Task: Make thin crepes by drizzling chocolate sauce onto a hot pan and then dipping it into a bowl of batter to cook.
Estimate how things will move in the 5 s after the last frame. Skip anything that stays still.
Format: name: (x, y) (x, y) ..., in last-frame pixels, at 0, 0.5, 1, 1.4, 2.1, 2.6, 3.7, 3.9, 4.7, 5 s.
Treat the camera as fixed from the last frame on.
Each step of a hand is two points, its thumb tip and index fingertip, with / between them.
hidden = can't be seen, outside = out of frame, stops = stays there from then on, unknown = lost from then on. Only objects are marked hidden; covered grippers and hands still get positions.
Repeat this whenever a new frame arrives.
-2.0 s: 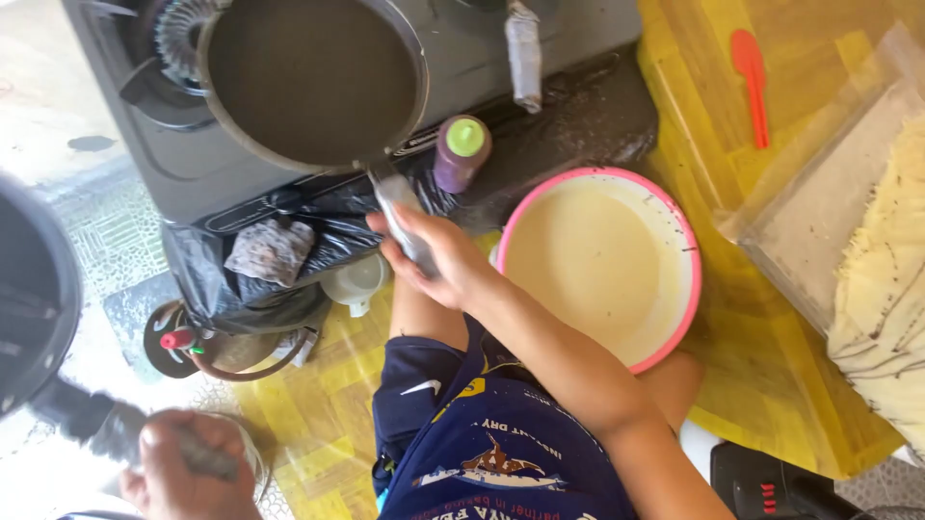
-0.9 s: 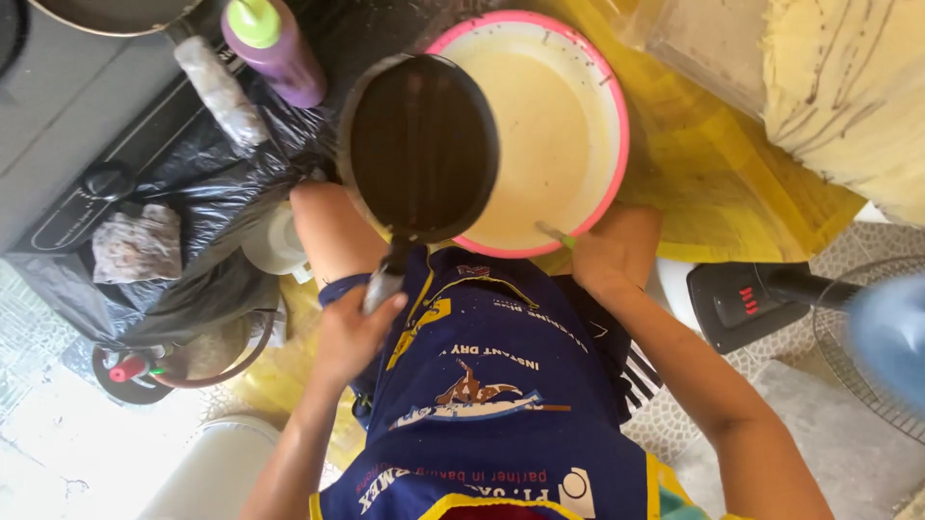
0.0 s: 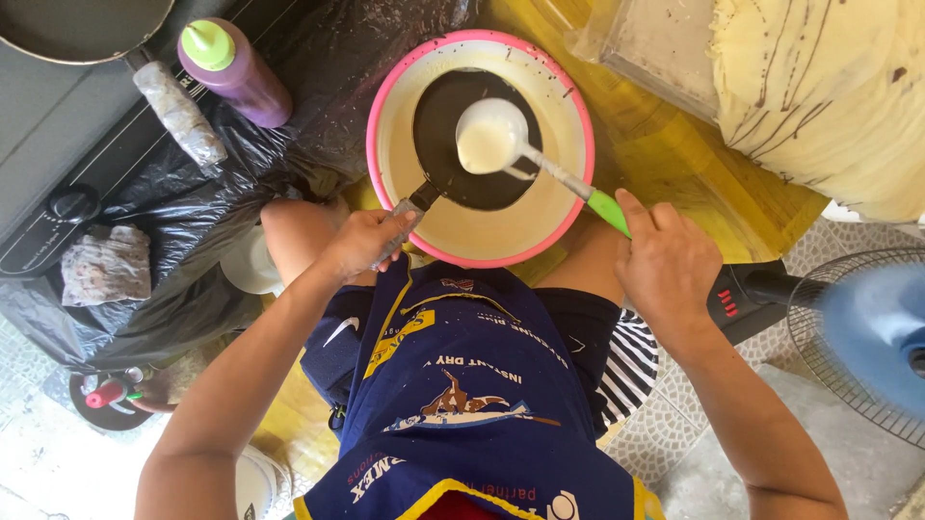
black frying pan with wrapped handle: (471, 140) (438, 103) (487, 60) (519, 155) (476, 124) (480, 138) outside outside outside outside
black frying pan with wrapped handle: outside outside outside outside outside outside outside outside (825, 61) outside
ladle with green handle: (542, 162) (550, 76) (528, 138) (558, 144) (573, 205) (538, 238) (556, 249) stops
left hand: (416, 213)/(403, 239) (388, 217)/(404, 242) (448, 208)/(454, 231) (460, 230)/(445, 253) (408, 227)/(375, 232) (404, 230)/(377, 241) outside outside (420, 93)/(464, 128) (532, 144)/(529, 160)
right hand: (641, 238)/(624, 195) (651, 183)/(637, 140) (646, 233)/(622, 195) (623, 229)/(626, 190) (616, 258)/(619, 232) (556, 268)/(559, 250) outside outside/(560, 7) (800, 217)/(866, 171) (842, 162)/(912, 125)

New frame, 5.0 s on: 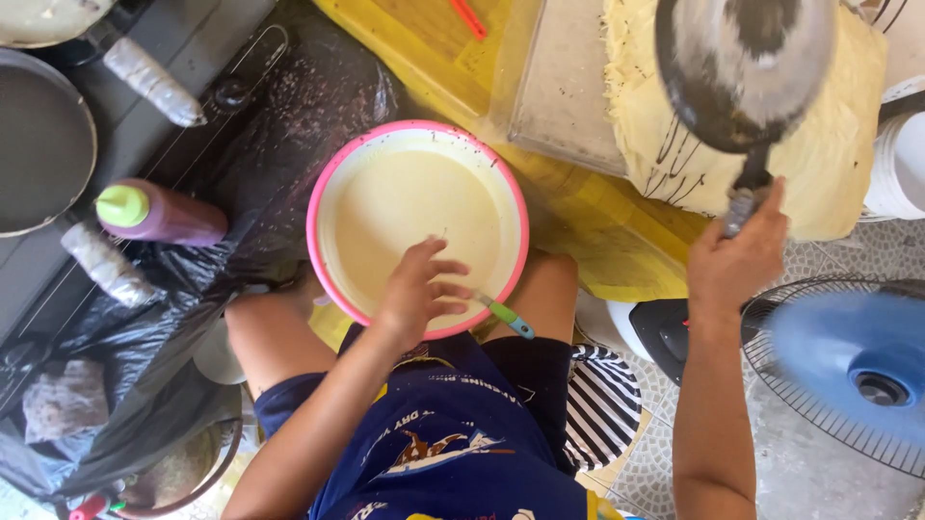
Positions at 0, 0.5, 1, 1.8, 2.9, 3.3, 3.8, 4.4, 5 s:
black frying pan with wrapped handle: (32, 142) (32, 142) (32, 142) (32, 142) (41, 150) outside outside stops
black frying pan with wrapped handle: (744, 61) (79, 195) (80, 310) (385, 245) outside outside outside (351, 251) (390, 218)
purple squeeze bottle with green cap: (162, 215) (189, 201) (217, 186) (447, 273) (220, 164) stops
ladle with green handle: (503, 313) (503, 313) (503, 313) (503, 313) hidden hidden hidden (485, 286) (492, 269)
left hand: (436, 242)/(447, 246) (246, 367)/(145, 333) (203, 458)/(215, 483) (362, 375)/(360, 389) outside outside outside/(64, 513) (331, 380)/(320, 416) (344, 307)/(336, 329)
right hand: (733, 213)/(778, 181) (280, 309)/(279, 353) (217, 208)/(231, 178) (427, 271)/(461, 225) (116, 235)/(150, 249) (0, 323)/(53, 324) (78, 327)/(118, 299) (519, 293)/(518, 302) (564, 315)/(570, 289)

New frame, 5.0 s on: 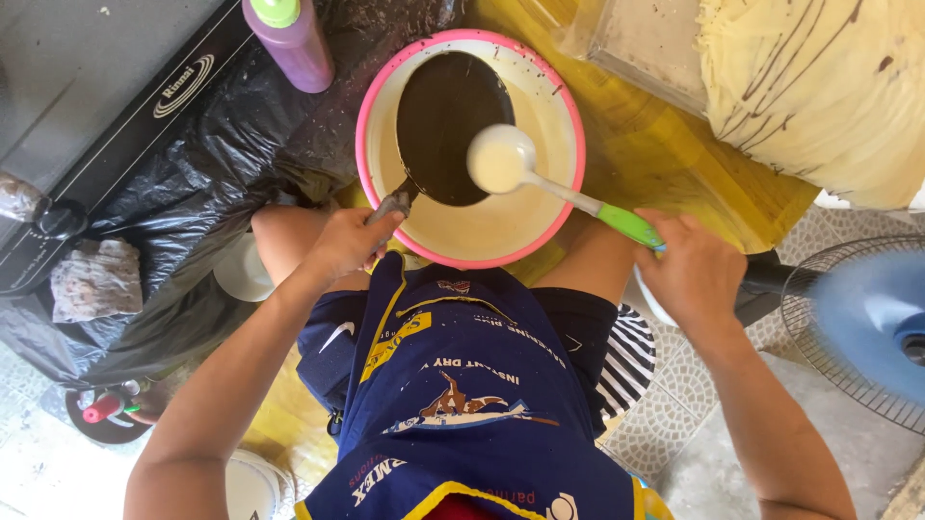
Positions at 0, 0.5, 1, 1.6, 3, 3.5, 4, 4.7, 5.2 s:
black frying pan with wrapped handle: (17, 198) (17, 198) (17, 198) (17, 198) (17, 198) (17, 198) hidden (335, 80) (80, 169)
black frying pan with wrapped handle: (454, 129) (422, 105) (455, 58) (520, 150) (465, 140) (429, 157) outside outside outside
ladle with green handle: (561, 191) (550, 105) (532, 145) (559, 145) (530, 240) (510, 251) stops
left hand: (399, 217)/(387, 240) (375, 206)/(383, 238) (444, 219)/(445, 236) (453, 240)/(442, 263) (399, 233)/(366, 246) (402, 237)/(396, 258) (208, 228)/(243, 243) outside (317, 296)/(310, 277)
right hand: (633, 244)/(643, 218) (647, 199)/(637, 165) (655, 232)/(639, 211) (621, 233)/(626, 197) (545, 266)/(549, 238) (26, 184)/(79, 181) outside (496, 232)/(455, 250) (309, 270)/(320, 297)

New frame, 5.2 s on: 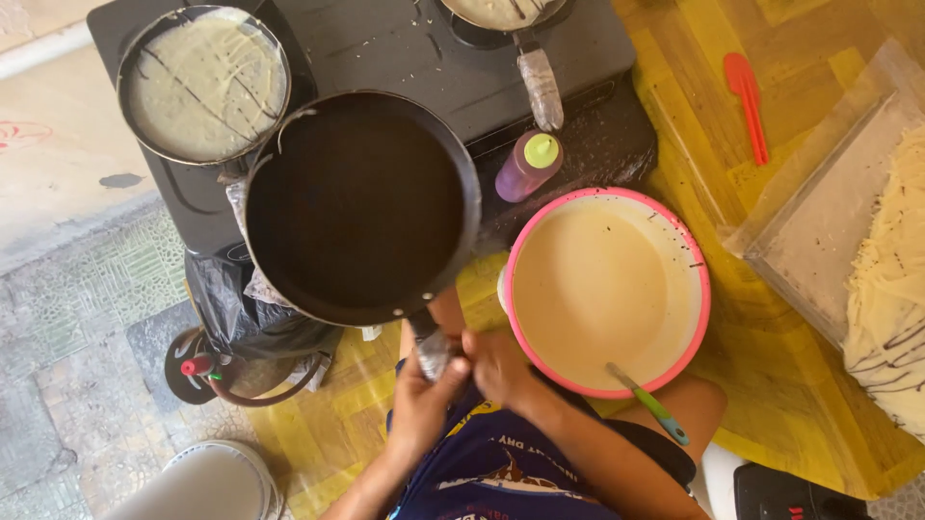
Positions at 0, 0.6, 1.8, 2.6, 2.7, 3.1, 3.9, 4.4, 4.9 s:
black frying pan with wrapped handle: (361, 208) (446, 235) (545, 251) (314, 166) (288, 159) (535, 231) (597, 273) (602, 252) (605, 245)
purple squeeze bottle with green cap: (529, 166) (562, 246) (658, 323) (482, 175) (461, 175) stops
ladle with green handle: (646, 402) (646, 402) (646, 402) (646, 402) (651, 399) (671, 387) (705, 369) (697, 322) (726, 307)
left hand: (464, 364)/(459, 344) (447, 367)/(430, 389) (497, 373)/(478, 381) (371, 323)/(349, 327) (364, 325)/(338, 335) (489, 383)/(456, 380) (523, 331)/(483, 328) (545, 313)/(522, 334) (549, 351)/(544, 364)
right hand: (468, 341)/(451, 361) (533, 265)/(571, 215) (611, 321)/(653, 291) (456, 194)/(499, 141) (438, 191)/(481, 145) (583, 322)/(597, 295) (757, 425)/(758, 403) (751, 406)/(748, 372) (780, 404)/(785, 372)

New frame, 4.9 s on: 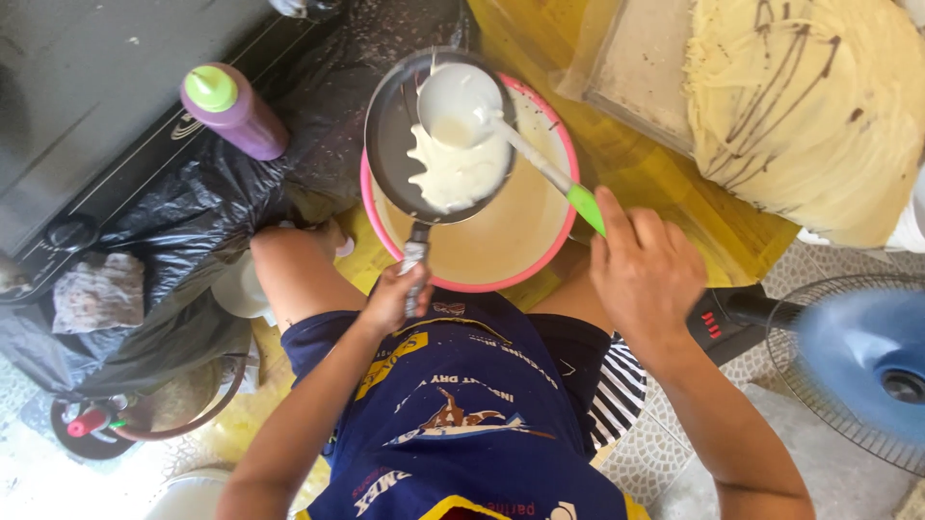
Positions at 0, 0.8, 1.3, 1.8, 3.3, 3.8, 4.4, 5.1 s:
black frying pan with wrapped handle: outside outside outside outside outside outside (835, 120) (767, 93)
black frying pan with wrapped handle: (439, 134) (512, 195) (531, 185) (475, 156) (412, 112) outside outside outside
ladle with green handle: (523, 149) (549, 183) (592, 167) (528, 245) (541, 276) stops
thin crepe with chocolate lines: hidden hidden hidden hidden outside outside (821, 130) hidden
left hand: (424, 264)/(429, 278) (458, 272)/(440, 291) (458, 292)/(446, 305) (386, 244)/(348, 262) (396, 213)/(397, 258) outside (406, 177)/(457, 210) (459, 223)/(475, 241)
right hand: (612, 229)/(602, 195) (603, 261)/(612, 229) (640, 262)/(660, 232) (562, 281)/(560, 262) outside (613, 116)/(576, 99) (716, 268)/(743, 257) (776, 241)/(802, 194)

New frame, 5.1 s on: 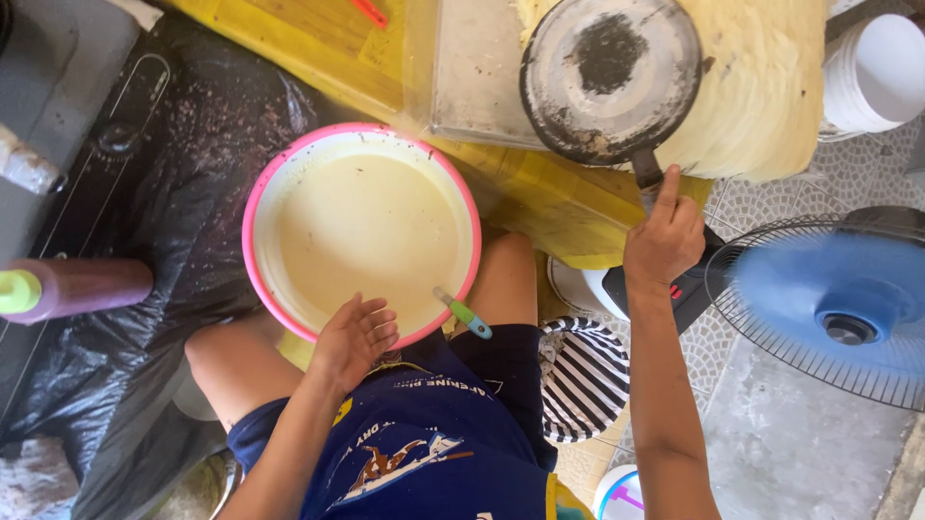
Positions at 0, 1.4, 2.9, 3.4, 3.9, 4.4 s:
black frying pan with wrapped handle: (610, 75) (599, 44) (177, 31) (205, 85) (103, 178) outside
purple squeeze bottle with green cap: (75, 287) (75, 287) (75, 287) (75, 287) (75, 287) (82, 270)
left hand: (356, 295)/(382, 302) (373, 303)/(394, 309) (293, 232)/(279, 230) (310, 269)/(297, 268) (259, 370)/(238, 364) outside
right hand: (673, 217)/(677, 169) (558, 200)/(561, 167) unknown

